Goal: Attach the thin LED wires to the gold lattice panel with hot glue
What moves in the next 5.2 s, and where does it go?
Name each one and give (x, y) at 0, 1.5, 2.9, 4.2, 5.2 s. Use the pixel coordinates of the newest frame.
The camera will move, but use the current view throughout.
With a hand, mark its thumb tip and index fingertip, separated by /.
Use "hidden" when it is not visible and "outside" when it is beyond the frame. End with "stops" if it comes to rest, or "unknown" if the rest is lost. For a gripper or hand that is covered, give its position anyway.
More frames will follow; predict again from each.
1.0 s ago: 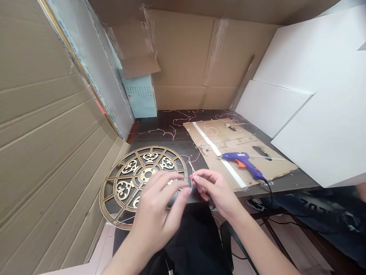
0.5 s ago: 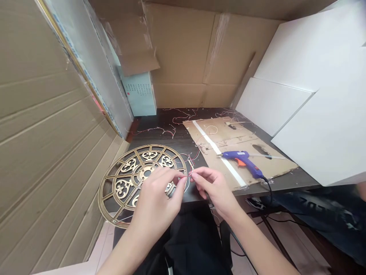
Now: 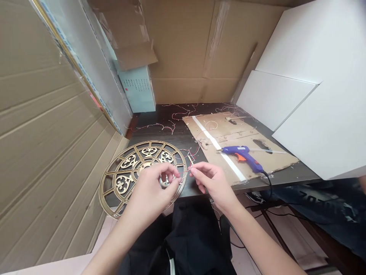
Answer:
left hand: (179, 178)/(180, 180) (193, 176)/(193, 177) (184, 180)/(187, 181) (184, 183)/(187, 179) (150, 175)/(156, 172)
right hand: (190, 169)/(188, 172) (193, 169)/(193, 175) (190, 173)/(193, 182) (187, 182)/(186, 182) (187, 183)/(186, 184)

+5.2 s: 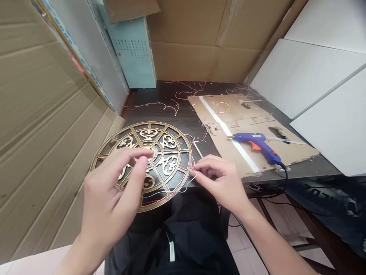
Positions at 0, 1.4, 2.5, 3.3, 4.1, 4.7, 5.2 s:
thin red and white LED wire string: (190, 170) (190, 166) (188, 164) (184, 150) (182, 151) (187, 149) (186, 153)
left hand: (147, 163)/(156, 160) (174, 167)/(186, 163) (181, 171)/(185, 176) (179, 152)/(182, 154) (182, 151)/(180, 155) (184, 156)/(193, 150) (186, 156)/(192, 159)
right hand: (193, 173)/(191, 174) (196, 175)/(197, 176) (180, 154)/(194, 166) (183, 143)/(179, 144) (185, 153)/(184, 151) (191, 144)/(192, 153) (190, 152)/(188, 155)

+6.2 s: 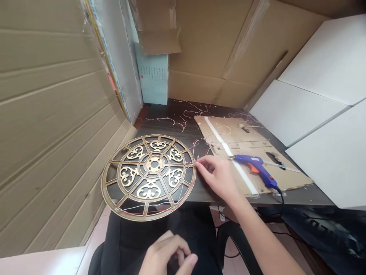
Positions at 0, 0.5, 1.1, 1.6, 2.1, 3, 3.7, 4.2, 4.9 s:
round gold lattice panel: (152, 170) (151, 170) (151, 167) (162, 166) (168, 161) (163, 160) (163, 148) (161, 151) (163, 153)
thin red and white LED wire string: (194, 163) (195, 163) (195, 171) (202, 180) (195, 185) (182, 194) (185, 175) (181, 177) (182, 179)
blue hot glue gun: (255, 165) (255, 165) (255, 165) (255, 165) (255, 165) (255, 165) (252, 161) (260, 160) (218, 170)
left hand: (188, 246)/(186, 255) (177, 209)/(182, 212) (162, 208)/(166, 229) (147, 209)/(151, 221) (164, 239)/(177, 228) (165, 199)/(177, 200) (168, 183)/(179, 180) (170, 187)/(177, 183) (172, 189)/(179, 184)
right hand: (197, 163)/(195, 167) (197, 164)/(195, 168) (199, 172)/(199, 178) (202, 172)/(200, 184) (196, 181)/(193, 193) (186, 194)/(179, 198) (247, 165)/(258, 168) (254, 166)/(263, 166) (218, 179)/(227, 173)

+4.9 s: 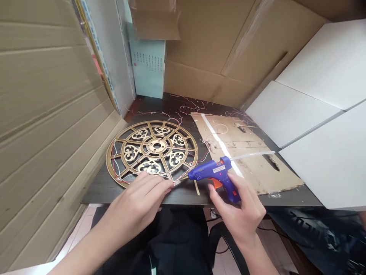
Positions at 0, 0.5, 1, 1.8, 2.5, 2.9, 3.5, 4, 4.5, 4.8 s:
thin red and white LED wire string: (176, 182) (176, 185) (176, 183) (175, 183) (176, 183) (176, 183) (175, 190) stops
left hand: (164, 192)/(172, 188) (166, 191)/(173, 187) (165, 192)/(173, 188) (165, 191)/(174, 187) (166, 190)/(174, 186) (166, 191)/(174, 187) (166, 196)/(170, 199) (166, 196)/(166, 202) stops

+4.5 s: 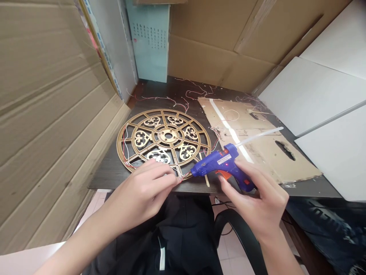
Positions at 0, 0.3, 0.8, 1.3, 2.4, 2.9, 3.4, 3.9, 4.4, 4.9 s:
blue hot glue gun: (224, 163) (224, 163) (225, 164) (225, 164) (261, 147) (259, 152) stops
left hand: (174, 184)/(175, 189) (174, 183)/(176, 189) (175, 184)/(177, 189) (172, 183)/(180, 186) (173, 184)/(181, 183) (173, 184)/(179, 185) (173, 184)/(180, 184) (175, 183)/(183, 179) stops
right hand: (225, 174)/(234, 166) (225, 174)/(234, 165) (226, 175)/(234, 166) (226, 175)/(235, 166) (250, 154)/(266, 149) (202, 187)/(185, 180) (194, 185)/(185, 180) (194, 182)/(186, 178) (200, 186)/(185, 179) (199, 183)/(186, 178)

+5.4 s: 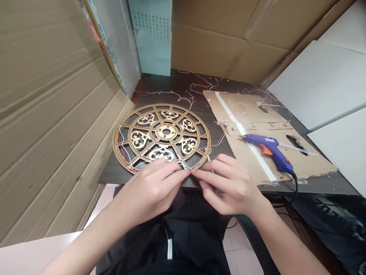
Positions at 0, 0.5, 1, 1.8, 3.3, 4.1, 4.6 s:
right hand: (205, 180)/(193, 174) (204, 178)/(191, 174) (203, 177)/(191, 174) (193, 174)/(191, 178) (213, 171)/(226, 180) (194, 167)/(197, 173) (194, 167)/(196, 173)

